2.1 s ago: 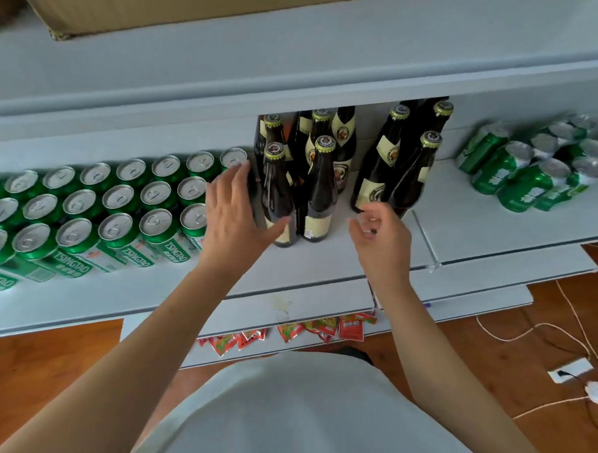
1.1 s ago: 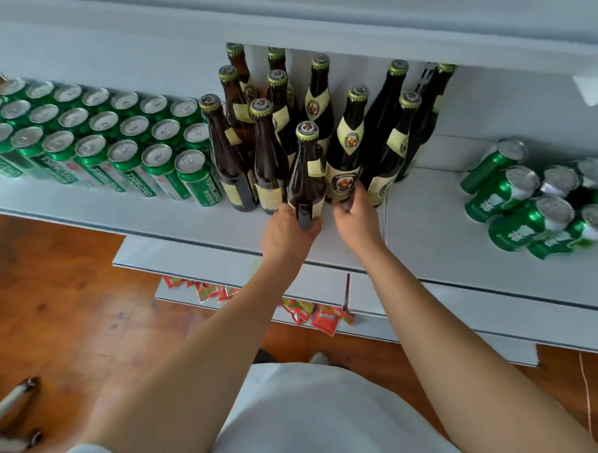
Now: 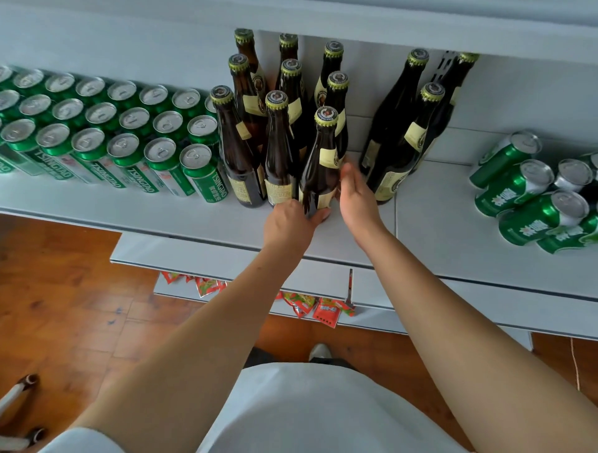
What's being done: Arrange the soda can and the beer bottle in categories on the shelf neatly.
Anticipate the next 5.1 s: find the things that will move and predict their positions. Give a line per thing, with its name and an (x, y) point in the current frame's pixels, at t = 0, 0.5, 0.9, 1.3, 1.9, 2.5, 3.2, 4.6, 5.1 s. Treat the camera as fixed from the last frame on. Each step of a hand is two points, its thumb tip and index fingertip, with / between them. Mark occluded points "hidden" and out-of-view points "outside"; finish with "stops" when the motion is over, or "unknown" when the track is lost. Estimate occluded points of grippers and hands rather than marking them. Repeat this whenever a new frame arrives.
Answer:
brown beer bottle: (405, 148) (405, 148) (405, 148) (395, 149) (363, 148) (367, 144) (378, 140) stops
brown beer bottle: (391, 112) (391, 112) (391, 112) (391, 112) (391, 112) (366, 97) (369, 89) stops
brown beer bottle: (445, 105) (445, 105) (445, 105) (445, 105) (445, 105) (445, 105) (430, 118) (361, 167) (357, 170)
left hand: (323, 207)/(296, 218) (323, 199)/(302, 212) (340, 218)/(328, 230) (360, 218)/(348, 204) (345, 208)/(341, 199) (370, 207)/(358, 196) (372, 203)/(368, 199) (278, 207)/(233, 167) (342, 252)/(335, 225)
right hand: (347, 167)/(341, 157) (347, 155)/(337, 154) (375, 183)/(377, 181) (373, 181)/(402, 168) (390, 174)/(397, 161) (386, 132)/(369, 153) (406, 143)/(435, 134) (340, 194)/(367, 180) (417, 218)/(455, 191)

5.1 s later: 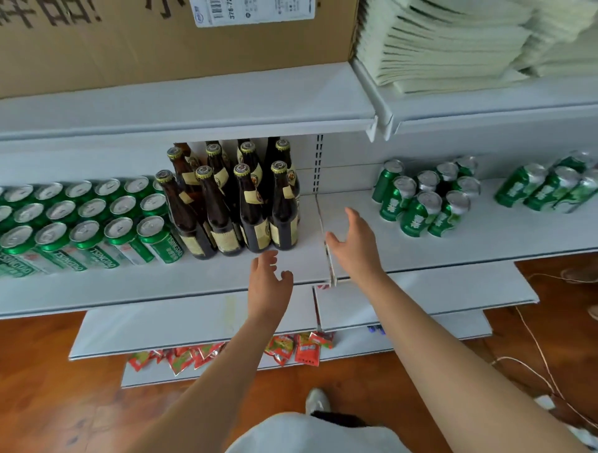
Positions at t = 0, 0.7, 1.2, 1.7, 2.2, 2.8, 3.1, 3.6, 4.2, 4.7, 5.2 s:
green Sprite can: (420, 214) (432, 209) (434, 212) (364, 217) (337, 185) (340, 172) stops
green Sprite can: (448, 214) (455, 210) (460, 210) (395, 229) (362, 198) (351, 201) (344, 196) (345, 198) (347, 197) (346, 196) (345, 190)
green Sprite can: (397, 198) (397, 198) (397, 198) (397, 198) (397, 198) (397, 198) (397, 198) (384, 198) (364, 180) (368, 175) (368, 175)
green Sprite can: (387, 180) (387, 180) (387, 180) (387, 180) (387, 180) (387, 180) (387, 180) (387, 180) (391, 183) (395, 185) (354, 216)
left hand: (283, 269)/(275, 250) (433, 226)/(419, 195) (443, 225)/(429, 200) (376, 216)/(348, 201) (343, 190)/(325, 186) (347, 216)/(323, 191) (354, 207)/(332, 192) (355, 217)/(332, 195) (355, 202)/(340, 170) (357, 214)/(326, 183) (365, 227)/(343, 220)
right hand: (329, 229)/(349, 205) (447, 221)/(473, 184) (446, 223)/(460, 192) (394, 238)/(395, 206) (361, 202)/(372, 177) (353, 207)/(361, 176) (391, 193)/(397, 176) (382, 205)/(395, 179) (366, 185)/(375, 156) (390, 184)/(404, 160) (349, 220)/(355, 197)

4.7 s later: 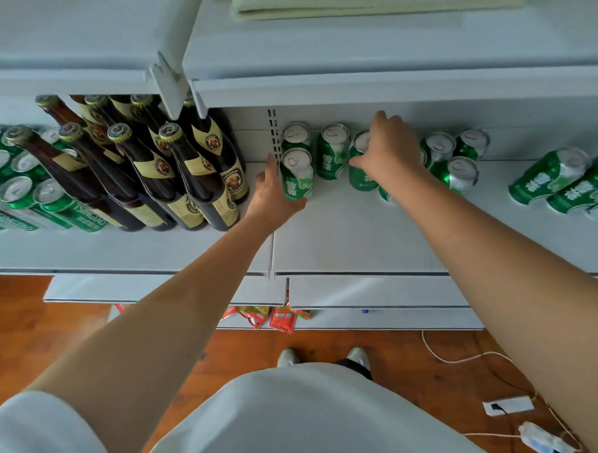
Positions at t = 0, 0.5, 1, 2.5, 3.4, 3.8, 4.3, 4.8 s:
green Sprite can: (363, 163) (301, 201) stops
green Sprite can: (406, 170) (406, 170) (397, 176) (331, 167) stops
green Sprite can: (436, 150) (436, 150) (436, 150) (436, 150) (436, 150) (431, 154) (389, 191) (372, 178)
green Sprite can: (470, 146) (470, 146) (470, 146) (470, 146) (462, 156) (453, 155) (359, 145) (361, 141)
green Sprite can: (455, 177) (455, 177) (455, 177) (436, 191) (336, 203) stops
left hand: (305, 199)/(270, 154) (311, 217)/(289, 204) (362, 230)/(350, 213) (312, 225)/(304, 191) (413, 189)/(400, 161) (444, 174)/(416, 156) (406, 202)/(371, 195) (356, 206)/(329, 175)
right hand: (353, 163)/(377, 130) (285, 209)/(302, 177) (394, 191)/(401, 158) (433, 196)/(449, 163) (465, 155)/(485, 122) (451, 165)/(464, 131) (366, 160)/(370, 125) (366, 195)/(369, 152)

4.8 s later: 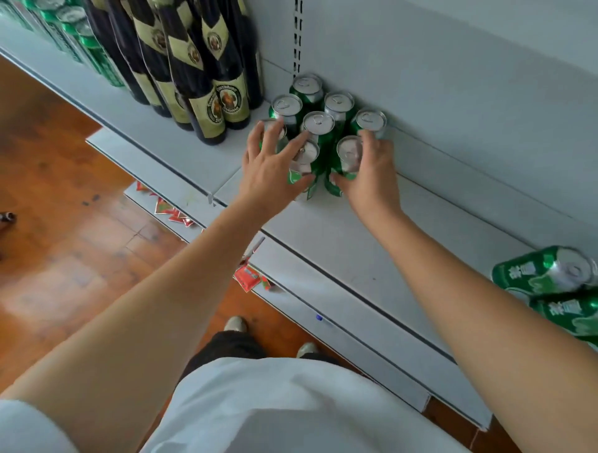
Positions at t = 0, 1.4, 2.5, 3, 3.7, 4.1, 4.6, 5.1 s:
green Sprite can: (347, 163) (347, 151) stops
green Sprite can: (542, 271) (537, 278) (285, 177) (394, 193) (395, 153) stops
green Sprite can: (568, 311) (568, 311) (568, 311) (568, 311) (568, 311) (568, 311) outside (411, 247)
green Sprite can: hidden outside (330, 186) stops
green Sprite can: outside outside outside outside outside outside outside (460, 230)
left hand: (310, 177)/(302, 132) (557, 291)/(540, 253) (300, 193)/(298, 144) (359, 140)/(357, 104) (352, 160)/(353, 130) (530, 290)/(537, 243) outside (436, 270)/(429, 222)
right hand: (332, 177)/(357, 136) outside (346, 198)/(375, 158) (368, 202)/(409, 188) (401, 175)/(441, 167) outside outside (441, 244)/(468, 208)

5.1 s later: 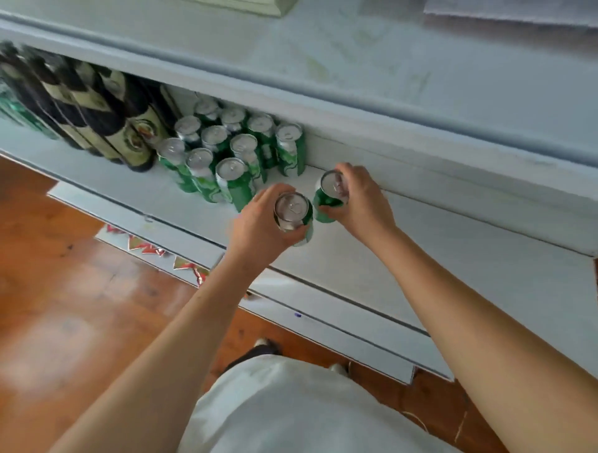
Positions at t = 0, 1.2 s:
green Sprite can: (293, 217) (269, 197)
green Sprite can: (330, 195) (265, 160)
left hand: (307, 229)/(294, 193) (195, 156)/(192, 141)
right hand: (320, 209)/(332, 176) (248, 205)/(274, 188)

